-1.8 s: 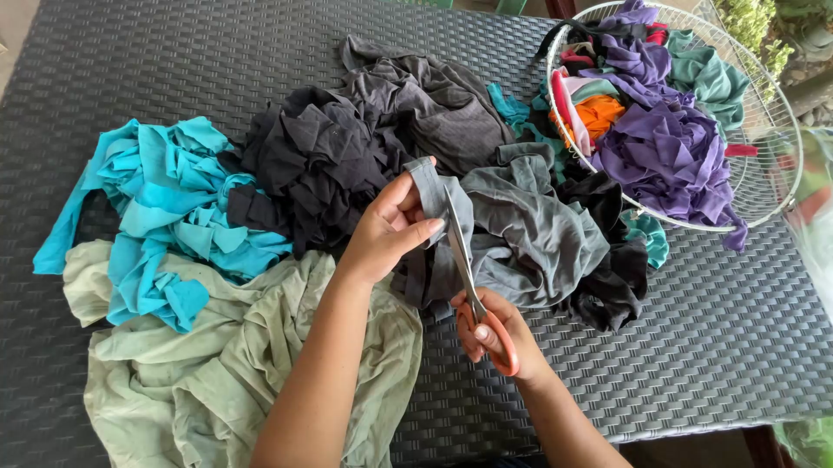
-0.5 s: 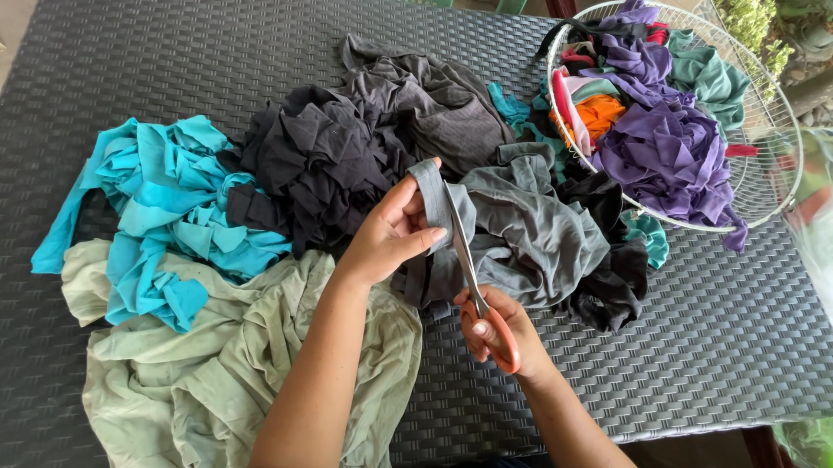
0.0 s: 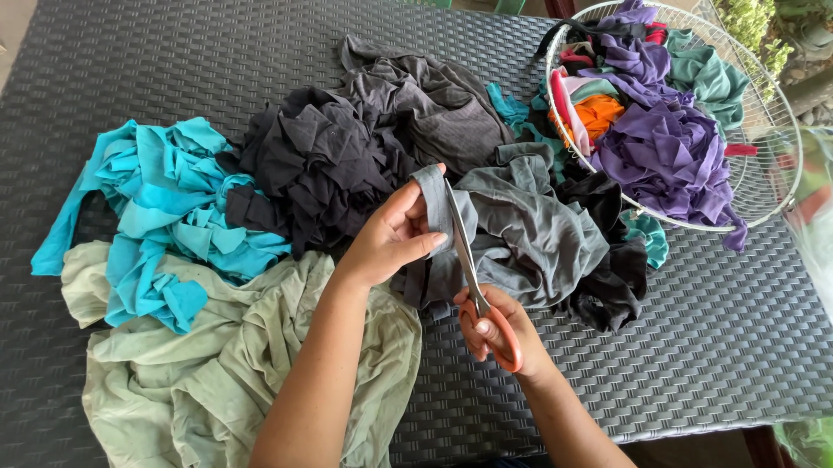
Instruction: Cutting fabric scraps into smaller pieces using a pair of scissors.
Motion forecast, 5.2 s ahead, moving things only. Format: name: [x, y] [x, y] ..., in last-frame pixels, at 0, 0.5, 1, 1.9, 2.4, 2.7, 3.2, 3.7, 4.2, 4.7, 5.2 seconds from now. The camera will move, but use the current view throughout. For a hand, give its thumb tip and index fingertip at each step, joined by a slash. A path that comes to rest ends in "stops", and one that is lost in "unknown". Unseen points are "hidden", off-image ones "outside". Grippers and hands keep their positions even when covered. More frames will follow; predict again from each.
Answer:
orange-handled scissors: [475, 287] [494, 267] [494, 238] [539, 210] [535, 213] [538, 211] [496, 297] [520, 228] [521, 223] [527, 271] [554, 207]
large blue-gray fabric piece: [527, 231] [526, 233] [525, 229] [509, 233] [493, 239] [495, 237] [486, 255] [466, 219] [488, 202] [498, 203] [490, 210]
blue-gray fabric strip: [433, 217] [410, 227] [434, 251] [418, 252] [277, 186] [277, 201] [304, 217] stops
left hand: [439, 238]/[438, 169] [387, 191]/[390, 165] [413, 257]/[419, 222] [405, 280]/[420, 247] [262, 184]/[261, 160] [349, 228]/[345, 205] [384, 222]/[422, 220] [396, 208]/[431, 190] [436, 227]/[440, 212] [466, 244]/[471, 230] [495, 307]/[498, 291]
right hand: [481, 324]/[457, 301] [493, 290]/[475, 276] [452, 277]/[483, 238] [502, 231]/[513, 220] [494, 240]/[509, 219] [493, 241]/[509, 219] [484, 354]/[476, 313] [490, 254]/[501, 241] [519, 238]/[507, 230] [532, 307]/[505, 273] [513, 247]/[534, 212]

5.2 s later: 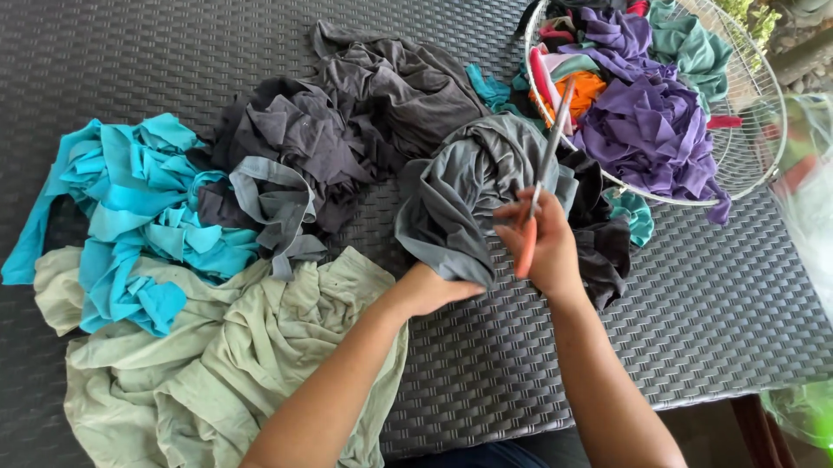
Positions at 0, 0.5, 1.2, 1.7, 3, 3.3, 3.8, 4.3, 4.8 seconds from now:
orange-handled scissors: [539, 189] [526, 97] [520, 198] [481, 285] [478, 271] stops
large blue-gray fabric piece: [475, 195] [458, 207] [429, 189] [440, 189] stops
left hand: [483, 292]/[486, 276] [481, 280]/[496, 276] [416, 205]/[467, 210] [383, 185]/[442, 190] [414, 204]/[428, 228] [417, 208]/[446, 214] [416, 206]/[430, 231] [423, 222]/[458, 214] [422, 217]/[455, 213]
right hand: [499, 231]/[519, 195] [476, 141]/[499, 110] [504, 224]/[497, 207] [480, 325]/[469, 297] [481, 297]/[463, 286] [482, 296]/[466, 284] [481, 298]/[468, 287] stops

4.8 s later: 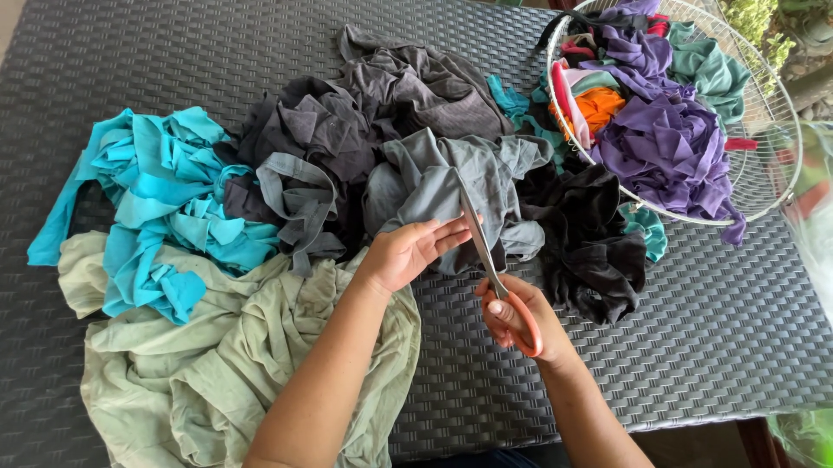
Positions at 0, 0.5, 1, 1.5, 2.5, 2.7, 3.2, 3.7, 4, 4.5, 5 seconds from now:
orange-handled scissors: [492, 276] [494, 287] [559, 224] [425, 178] [538, 262] [525, 290] [518, 308] [511, 304] [511, 300] [507, 305] [505, 298]
large blue-gray fabric piece: [449, 192] [454, 194] [456, 204] [455, 220] [466, 207] [467, 204] stops
left hand: [433, 222]/[466, 219] [413, 199]/[424, 201] [478, 262]/[485, 262] [474, 304]/[480, 308] [438, 226]/[449, 228] [437, 229]/[432, 235] [434, 230]/[440, 224] [435, 238]/[443, 222] [436, 239]/[445, 222] [439, 236]/[438, 221] [443, 242]/[445, 207]
right hand: [489, 303]/[480, 294] [502, 325]/[487, 310] [527, 255]/[537, 233] [445, 197]/[440, 173] [550, 303]/[521, 262] [549, 332]/[516, 301] [548, 344]/[512, 319] [539, 334]/[501, 314] [547, 331]/[501, 314] [535, 337]/[496, 316] [534, 334]/[492, 310]

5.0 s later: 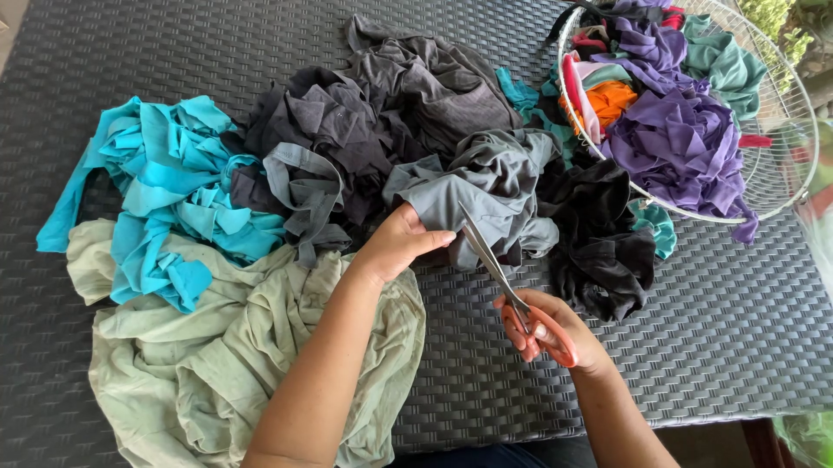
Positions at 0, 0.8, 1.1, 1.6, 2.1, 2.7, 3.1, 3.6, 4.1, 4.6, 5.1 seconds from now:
left hand: [448, 236]/[450, 201] [449, 230]/[450, 210] [448, 230]/[451, 208] [459, 244]/[458, 218] [457, 244]/[459, 208] [454, 233]/[458, 221] [459, 244]/[463, 222] [463, 250]/[468, 217] [462, 250]/[467, 218] [456, 240]/[462, 214] [463, 253]/[469, 224]
right hand: [538, 329]/[496, 305] [525, 326]/[494, 307] [524, 331]/[493, 310] [528, 328]/[494, 309] [526, 328]/[495, 309] [523, 332]/[497, 313] [526, 334]/[494, 315] [523, 331]/[493, 311] [521, 335]/[493, 314] stops

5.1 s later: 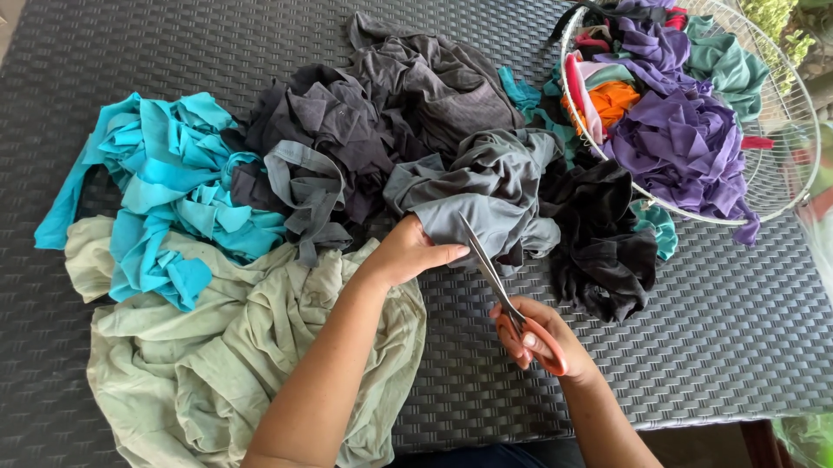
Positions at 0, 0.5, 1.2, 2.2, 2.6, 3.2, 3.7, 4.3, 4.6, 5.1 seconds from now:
left hand: [464, 253]/[469, 224] [457, 253]/[465, 223] [456, 242]/[464, 221] [454, 245]/[460, 228] [454, 239]/[459, 211] [461, 254]/[471, 225] [461, 254]/[468, 228] [455, 242]/[463, 216] [459, 246]/[468, 217] [466, 260]/[478, 209]

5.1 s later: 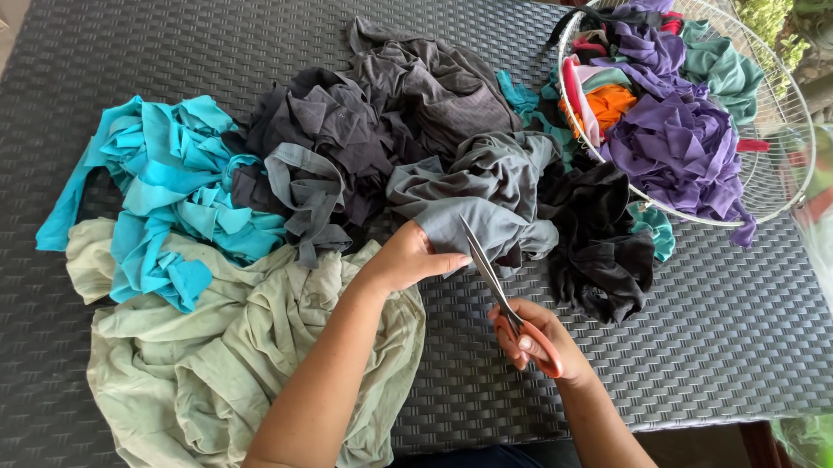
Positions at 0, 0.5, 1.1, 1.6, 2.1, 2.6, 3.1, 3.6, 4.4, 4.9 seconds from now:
left hand: [464, 261]/[476, 210] [462, 261]/[476, 215] [454, 245]/[454, 221] [455, 237]/[458, 214] [466, 246]/[465, 198] [466, 246]/[463, 196] [470, 251]/[467, 197] [471, 256]/[467, 197] [458, 231]/[463, 207] [466, 250]/[463, 201]
right hand: [520, 340]/[491, 316] [516, 341]/[490, 316] [515, 339]/[490, 319] [519, 342]/[491, 320] [515, 339]/[485, 313] [505, 338]/[480, 308] [501, 335]/[478, 305] [504, 335]/[480, 306] [503, 344]/[480, 317] [506, 343]/[481, 315]

